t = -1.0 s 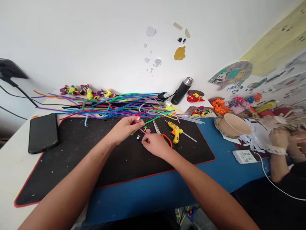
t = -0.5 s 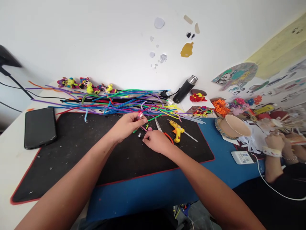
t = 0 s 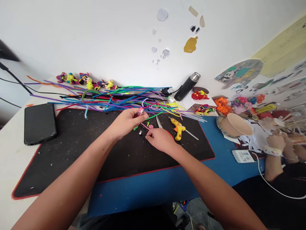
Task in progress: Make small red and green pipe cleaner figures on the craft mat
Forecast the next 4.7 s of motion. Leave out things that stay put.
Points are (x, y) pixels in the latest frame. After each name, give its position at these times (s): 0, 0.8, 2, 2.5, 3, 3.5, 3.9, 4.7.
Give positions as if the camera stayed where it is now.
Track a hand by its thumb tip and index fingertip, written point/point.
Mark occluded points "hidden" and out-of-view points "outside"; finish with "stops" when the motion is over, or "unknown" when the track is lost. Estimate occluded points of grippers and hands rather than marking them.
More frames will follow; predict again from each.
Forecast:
scissors with red and yellow handles: (163, 130) (163, 130) (163, 130) (163, 133) (163, 132) (166, 133) (172, 133) (158, 141)
small pink pipe cleaner figure: (142, 112) (139, 121) (146, 123) (142, 114) (139, 111) (138, 112) (138, 112) (139, 109)
left hand: (149, 117)/(145, 120) (142, 126)/(137, 128) (149, 127)/(142, 129) (149, 122)/(145, 123) (148, 120)/(145, 117) (148, 121)/(145, 119) (147, 120)/(144, 118) (149, 118)/(145, 114)
right hand: (149, 137)/(147, 141) (152, 140)/(150, 141) (155, 139)/(152, 140) (161, 142)/(164, 135) (164, 139)/(164, 135) (165, 136)/(166, 133) (178, 133)/(175, 139) (159, 147)/(149, 144)

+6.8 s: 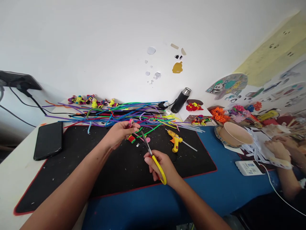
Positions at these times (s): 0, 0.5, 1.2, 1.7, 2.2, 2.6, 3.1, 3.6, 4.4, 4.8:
small pink pipe cleaner figure: (131, 122) (129, 121) (130, 121) (132, 122) (134, 124) (134, 124) (134, 125) (133, 122) (135, 125) (136, 128)
left hand: (141, 130)/(139, 128) (139, 127)/(137, 126) (140, 128)/(136, 129) (142, 128)/(137, 129) (144, 129)/(139, 130) (143, 130)/(139, 131) (144, 130)/(140, 130) (142, 128)/(138, 129) (142, 131)/(142, 129) (142, 133)/(143, 132)

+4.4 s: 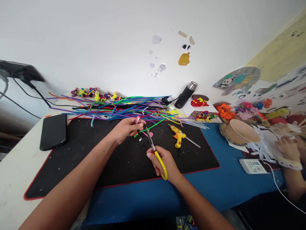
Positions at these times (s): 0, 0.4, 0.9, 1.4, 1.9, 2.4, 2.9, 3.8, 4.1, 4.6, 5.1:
scissors with red and yellow handles: (155, 151) (154, 153) (154, 153) (153, 153) (154, 153) (154, 154) (154, 154) (154, 154) (153, 152) (144, 149) (145, 149)
left hand: (145, 125)/(145, 124) (145, 127)/(146, 127) (145, 129)/(146, 129) (145, 129)/(145, 130) (146, 130)/(143, 126) (147, 130)/(146, 127) (147, 130)/(146, 128) (146, 129)/(146, 128) (143, 123)/(143, 123) (147, 124)/(139, 131) (146, 124)/(138, 132)
right hand: (146, 154)/(148, 155) (145, 155)/(147, 156) (145, 155)/(146, 156) (144, 155)/(146, 156) (146, 155)/(146, 157) (146, 155)/(147, 157) (146, 155)/(147, 157) (145, 156)/(146, 157) (145, 153)/(146, 156) (133, 151)/(136, 154) (134, 149)/(136, 152)

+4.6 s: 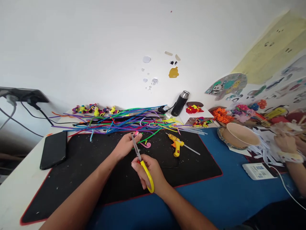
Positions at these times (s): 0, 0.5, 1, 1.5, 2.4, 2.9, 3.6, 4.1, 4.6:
left hand: (143, 135)/(136, 142) (142, 135)/(136, 144) (140, 133)/(138, 142) (137, 129)/(136, 143) stops
right hand: (130, 164)/(134, 166) (131, 162)/(133, 165) (131, 162)/(132, 166) (136, 161)/(135, 166) (136, 160)/(135, 165) (136, 160)/(135, 166) (139, 159)/(137, 164) stops

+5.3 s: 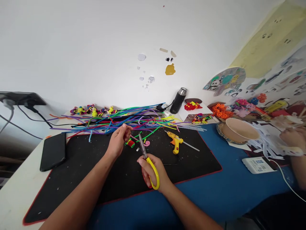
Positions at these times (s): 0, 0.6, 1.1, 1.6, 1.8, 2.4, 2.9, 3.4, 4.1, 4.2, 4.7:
scissors with red and yellow handles: (147, 158) (159, 156) (158, 157) (155, 160) (154, 161) (153, 163) (151, 164) (150, 162) (161, 157) (162, 157) (165, 150)
small pink pipe cleaner figure: (127, 130) (128, 130) (130, 131) (137, 134) (137, 134) (137, 134) (137, 134) (134, 131) (125, 126) (125, 125) (128, 128)
left hand: (127, 124)/(132, 130) (129, 125)/(133, 131) (132, 127)/(134, 132) (144, 139)/(144, 137) (145, 138)/(144, 137) (145, 139)/(142, 141) (144, 138)/(141, 140) (142, 135)/(139, 137) (134, 127)/(130, 131) (134, 127)/(130, 131) (136, 129)/(132, 134)
right hand: (140, 158)/(140, 164) (153, 155)/(151, 160) (152, 156)/(151, 161) (149, 160)/(147, 164) (148, 162)/(145, 165) (146, 165)/(143, 167) (146, 166)/(142, 167) (143, 169)/(141, 166) (155, 161)/(154, 160) (157, 163)/(158, 160) (164, 155)/(165, 150)

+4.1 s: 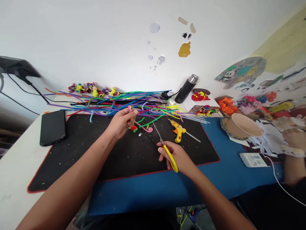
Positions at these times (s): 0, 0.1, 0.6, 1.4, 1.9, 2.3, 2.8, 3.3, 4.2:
scissors with red and yellow handles: (164, 144) (164, 145) (167, 138) (162, 139) (167, 141) stops
small pink pipe cleaner figure: (130, 109) (130, 108) (132, 111) (134, 121) (134, 124) (135, 124) (136, 126) (137, 127) (139, 132)
left hand: (140, 111)/(135, 115) (140, 111)/(135, 115) (142, 114)/(136, 118) (143, 124)/(139, 127) (142, 127)/(137, 131) (143, 126)/(136, 131) (144, 128)/(139, 133) (144, 130)/(141, 132) (142, 135)/(138, 137)
right hand: (158, 148)/(156, 147) (159, 149)/(159, 146) (166, 143)/(167, 138) (162, 133)/(160, 133) (143, 130)/(141, 132) (143, 130)/(142, 131) (145, 132)/(144, 134) (147, 134)/(147, 136) (149, 132)/(148, 135)

